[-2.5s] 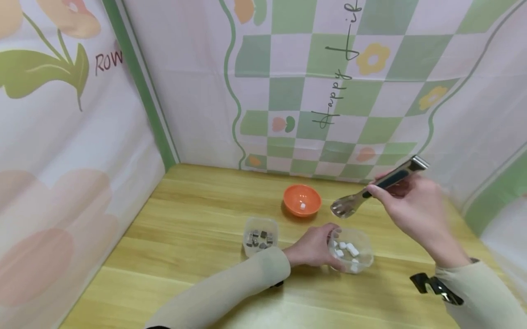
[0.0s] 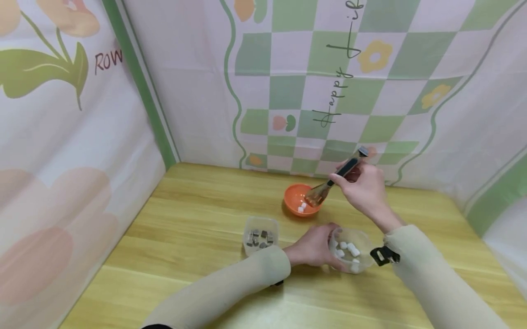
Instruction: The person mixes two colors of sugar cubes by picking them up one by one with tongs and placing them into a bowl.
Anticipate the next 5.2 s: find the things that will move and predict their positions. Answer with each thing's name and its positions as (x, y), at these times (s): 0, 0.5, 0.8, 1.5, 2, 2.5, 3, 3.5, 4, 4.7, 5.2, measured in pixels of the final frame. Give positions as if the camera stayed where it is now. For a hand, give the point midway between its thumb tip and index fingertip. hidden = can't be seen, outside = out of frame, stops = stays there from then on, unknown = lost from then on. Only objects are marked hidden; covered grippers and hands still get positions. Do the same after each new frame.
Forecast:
metal tongs with black grip: (337, 177) (373, 187) (386, 202) (384, 229) (378, 231) (374, 231) (375, 231) (382, 226) (393, 212) (375, 183) (353, 174)
white sugar cube: hidden hidden hidden hidden hidden hidden hidden hidden (347, 233) (332, 204) (319, 197)
right hand: (344, 171) (379, 184) (392, 200) (390, 227) (385, 229) (380, 229) (380, 229) (388, 223) (396, 212) (378, 181) (358, 171)

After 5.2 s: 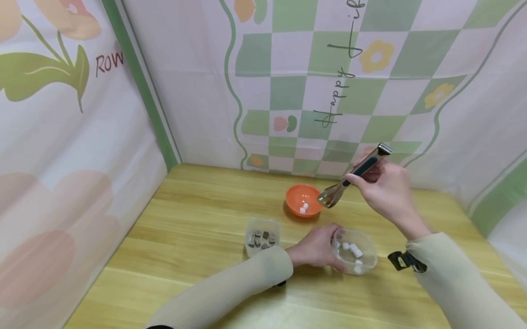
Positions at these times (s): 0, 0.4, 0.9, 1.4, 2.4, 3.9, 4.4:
metal tongs with black grip: (355, 175) (341, 175) (332, 175) (323, 178) (381, 194) (374, 226) (370, 224)
white sugar cube: (321, 198) (313, 198) hidden hidden (300, 205) stops
right hand: (361, 171) (348, 169) (339, 170) (332, 172) (385, 191) (380, 224) (375, 222)

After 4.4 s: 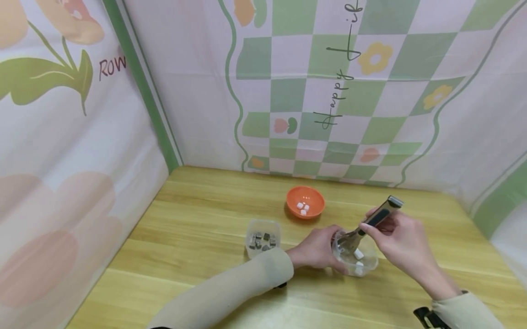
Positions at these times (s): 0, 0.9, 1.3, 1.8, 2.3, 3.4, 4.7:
metal tongs with black grip: (370, 225) (373, 227) (379, 232) (375, 234) (383, 221) (338, 175) (357, 175)
white sugar cube: hidden hidden hidden hidden (347, 239) (315, 198) (305, 204)
right hand: (375, 223) (378, 224) (384, 229) (383, 229) (389, 218) (345, 171) (363, 169)

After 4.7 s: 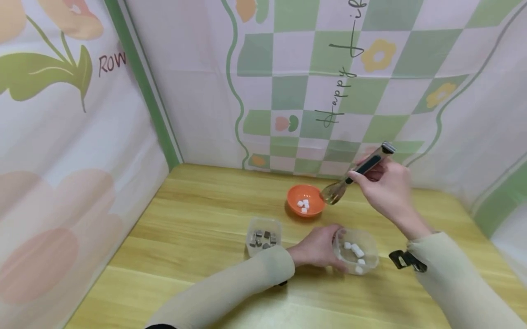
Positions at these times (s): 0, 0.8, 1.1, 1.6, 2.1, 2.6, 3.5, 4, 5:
metal tongs with black grip: (358, 174) (396, 209) (391, 222) (381, 229) (374, 232) (370, 231) (396, 211) (375, 187) (334, 176)
white sugar cube: hidden hidden hidden hidden hidden hidden (349, 228) (331, 206) (311, 197)
right hand: (364, 168) (401, 207) (396, 220) (386, 227) (379, 230) (374, 231) (398, 211) (379, 185) (340, 171)

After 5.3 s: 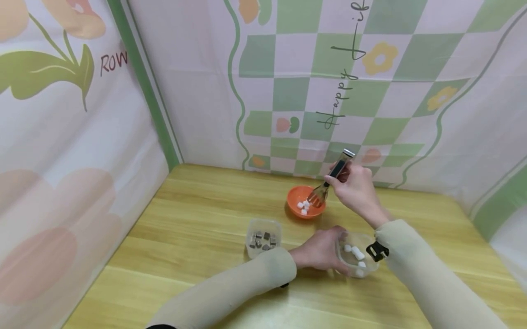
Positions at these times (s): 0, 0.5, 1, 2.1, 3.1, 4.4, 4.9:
metal tongs with black grip: (332, 178) (350, 180) (377, 191) (389, 234) (376, 236) (387, 193) (355, 180)
white sugar cube: hidden hidden hidden hidden hidden (335, 215) (314, 203)
right hand: (339, 174) (357, 175) (385, 186) (395, 230) (381, 234) (392, 192) (361, 178)

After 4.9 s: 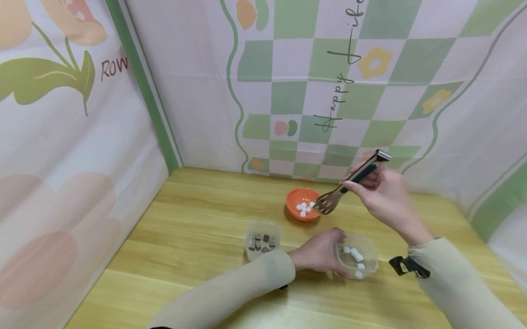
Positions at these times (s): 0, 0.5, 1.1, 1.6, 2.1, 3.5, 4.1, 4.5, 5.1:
metal tongs with black grip: (352, 182) (330, 180) (325, 181) (354, 187) (392, 210) (373, 237) (369, 236) stops
right hand: (358, 179) (338, 175) (334, 176) (360, 184) (396, 211) (379, 235) (375, 234) stops

